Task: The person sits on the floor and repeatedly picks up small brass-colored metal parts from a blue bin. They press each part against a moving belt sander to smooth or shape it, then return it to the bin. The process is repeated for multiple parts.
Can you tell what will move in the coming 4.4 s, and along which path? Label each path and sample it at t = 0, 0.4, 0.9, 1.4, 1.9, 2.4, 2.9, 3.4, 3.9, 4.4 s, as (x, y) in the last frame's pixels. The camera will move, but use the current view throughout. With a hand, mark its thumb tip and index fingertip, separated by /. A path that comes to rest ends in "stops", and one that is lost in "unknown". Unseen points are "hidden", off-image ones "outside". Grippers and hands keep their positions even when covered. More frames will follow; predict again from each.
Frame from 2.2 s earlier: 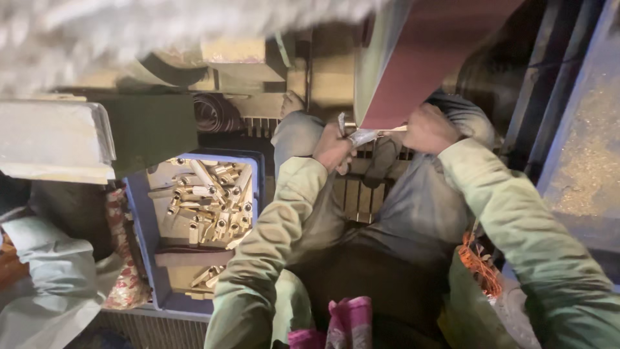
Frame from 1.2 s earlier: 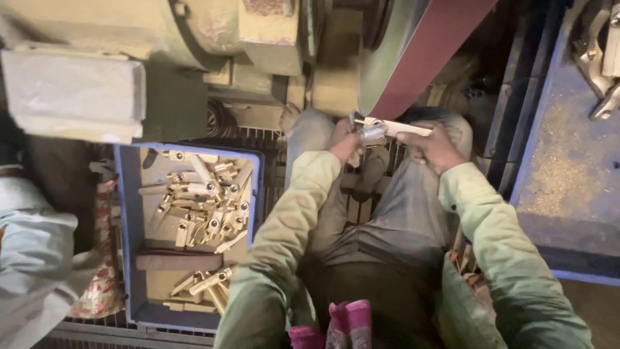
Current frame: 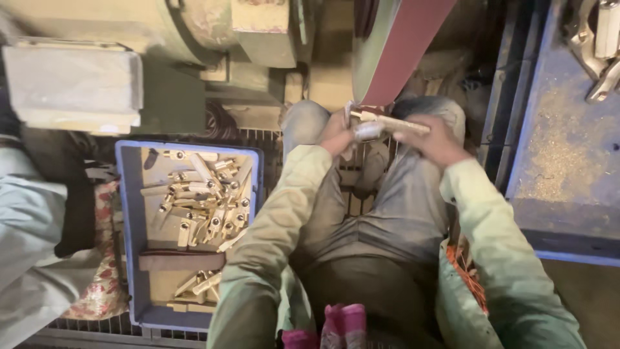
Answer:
brass lever handle: (389, 121) (388, 149) (390, 113) (390, 107) (386, 106) (394, 139) (357, 110) (351, 102) (362, 102) (351, 99)
left hand: (367, 128)/(367, 117) (365, 161)/(369, 136) (360, 120)/(365, 117) (364, 118)/(365, 106) (362, 117)/(365, 109) (376, 152)/(373, 128) (342, 127)/(334, 116) (328, 118)/(326, 108) (346, 111)/(339, 102) (340, 110)/(328, 102)
right hand: (396, 137)/(400, 126) (416, 151)/(404, 149) (395, 124)/(400, 123) (393, 116)/(393, 111) (390, 112)/(386, 103) (403, 156)/(405, 137) (366, 117)/(369, 105) (360, 105)/(358, 103) (368, 102)/(365, 100) (359, 102)/(355, 99)

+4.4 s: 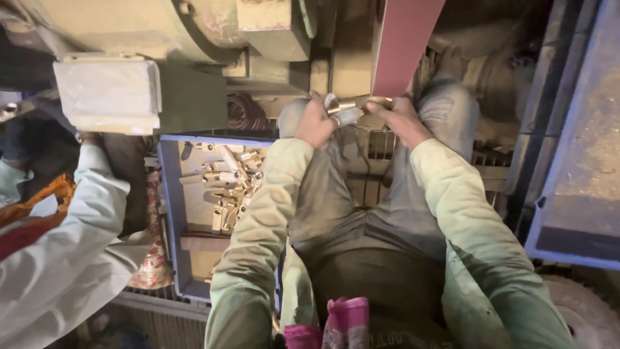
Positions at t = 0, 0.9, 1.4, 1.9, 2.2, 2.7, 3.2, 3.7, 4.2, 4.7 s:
brass lever handle: (360, 103) (361, 114) (359, 104) (366, 104) (364, 101) (379, 150) (393, 193) (396, 190) (391, 195) (396, 155)
left hand: (347, 116)/(336, 107) (347, 135)/(339, 126) (326, 123)/(332, 108) (341, 115)/(347, 99) (329, 119)/(329, 101) (355, 173)/(355, 143) (370, 206)/(372, 168) (367, 202)/(370, 166) (354, 189)/(359, 161) (370, 163)/(372, 138)
right hand: (369, 106)/(365, 102) (379, 120)/(377, 112) (371, 105)/(369, 103) (379, 102)/(375, 101) (378, 101)/(374, 99) (404, 156)/(415, 142) (445, 198)/(439, 188) (429, 195)/(431, 174) (422, 201)/(431, 188) (416, 173)/(429, 154)

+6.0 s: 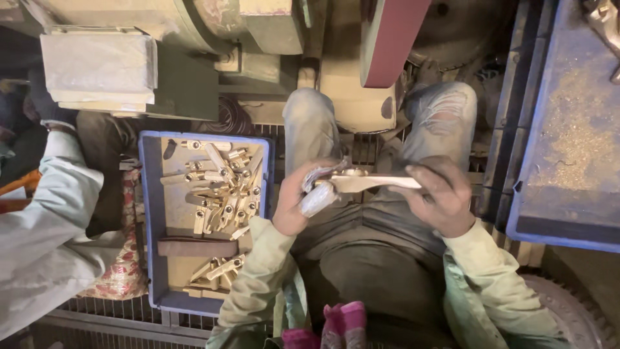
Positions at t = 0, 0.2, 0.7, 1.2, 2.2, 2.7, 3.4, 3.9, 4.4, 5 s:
brass lever handle: (372, 181) (375, 196) (256, 164) hidden hidden hidden hidden hidden hidden hidden
brass lever handle: hidden hidden hidden hidden hidden hidden (398, 133) (398, 90) (405, 91) (394, 87)
left hand: (333, 192)/(336, 166) (329, 211)/(334, 179) (221, 187)/(243, 177) (224, 202)/(246, 195) (325, 145)/(322, 130) (383, 167)/(385, 152) (389, 146)/(388, 134) (389, 94)/(389, 94) (378, 102)/(384, 103) (383, 101)/(382, 82)
right hand: (390, 186)/(414, 167) (392, 192)/(415, 178) (405, 235)/(441, 204) (412, 223)/(454, 212) unknown

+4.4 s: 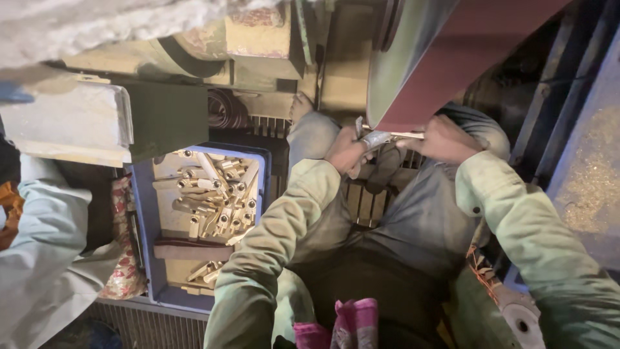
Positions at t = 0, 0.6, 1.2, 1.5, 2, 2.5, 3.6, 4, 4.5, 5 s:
brass lever handle: (397, 135) (386, 132) (391, 136) (384, 129) (399, 154) (406, 131) (403, 126) (397, 180) (401, 145) (402, 124)
left hand: (369, 142)/(376, 142) (374, 146)/(374, 126) (365, 143)/(364, 143) (367, 140)/(372, 133) (364, 156)/(372, 142) (375, 136)/(379, 126) (378, 128)/(375, 123) (374, 185)/(370, 156) (364, 147)/(368, 140) (377, 132)/(377, 122)
right hand: (399, 145)/(398, 126) (411, 140)/(412, 130) (395, 143)/(391, 124) (404, 130)/(405, 121) (410, 171)/(412, 158) (410, 141)/(410, 141) (409, 132)/(407, 130) (415, 199)/(418, 179) (412, 163)/(416, 152) (407, 138)/(405, 132)

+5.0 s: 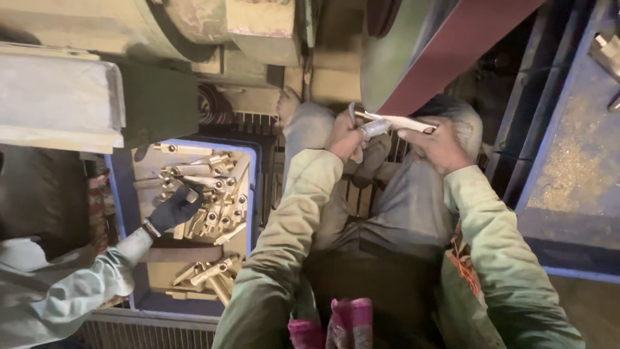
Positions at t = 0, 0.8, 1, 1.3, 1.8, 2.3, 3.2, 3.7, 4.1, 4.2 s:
brass lever handle: (395, 121) (394, 121) (396, 117) (391, 176) (352, 119) (354, 113) (357, 114) (366, 165) (359, 166) (356, 152)
left hand: (370, 130)/(369, 119) (364, 130)/(366, 116) (368, 127)/(367, 116) (374, 193)/(375, 163) (327, 135)/(323, 116) (330, 131)/(334, 115) (340, 126)/(337, 107) (346, 189)/(344, 163) (350, 194)/(342, 163) (349, 175)/(341, 149)
right hand: (401, 136)/(399, 130) (400, 130)/(396, 124) (401, 134)/(399, 128) (404, 187)/(400, 168) (364, 125)/(360, 116) (364, 115)/(362, 110) (367, 119)/(365, 114) (387, 165)/(396, 146) (388, 155)/(386, 143) (387, 134)/(381, 138)

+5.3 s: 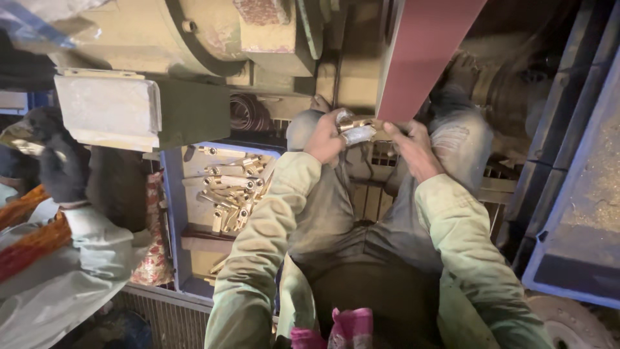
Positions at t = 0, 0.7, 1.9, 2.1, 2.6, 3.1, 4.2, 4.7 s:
brass lever handle: hidden hidden hidden (502, 182) (397, 150) (393, 135) stops
left hand: (345, 138)/(348, 115) (340, 134)/(336, 113) (285, 186)/(290, 177) (348, 181)/(345, 161) (364, 164)/(376, 143) (372, 142)/(376, 139) stops
right hand: (386, 125)/(381, 123) (375, 125)/(368, 121) (410, 123)/(418, 107) (415, 195)/(418, 179) (413, 161)/(418, 154) (398, 145)/(405, 133) (404, 137)/(407, 127) (402, 136)/(411, 129)

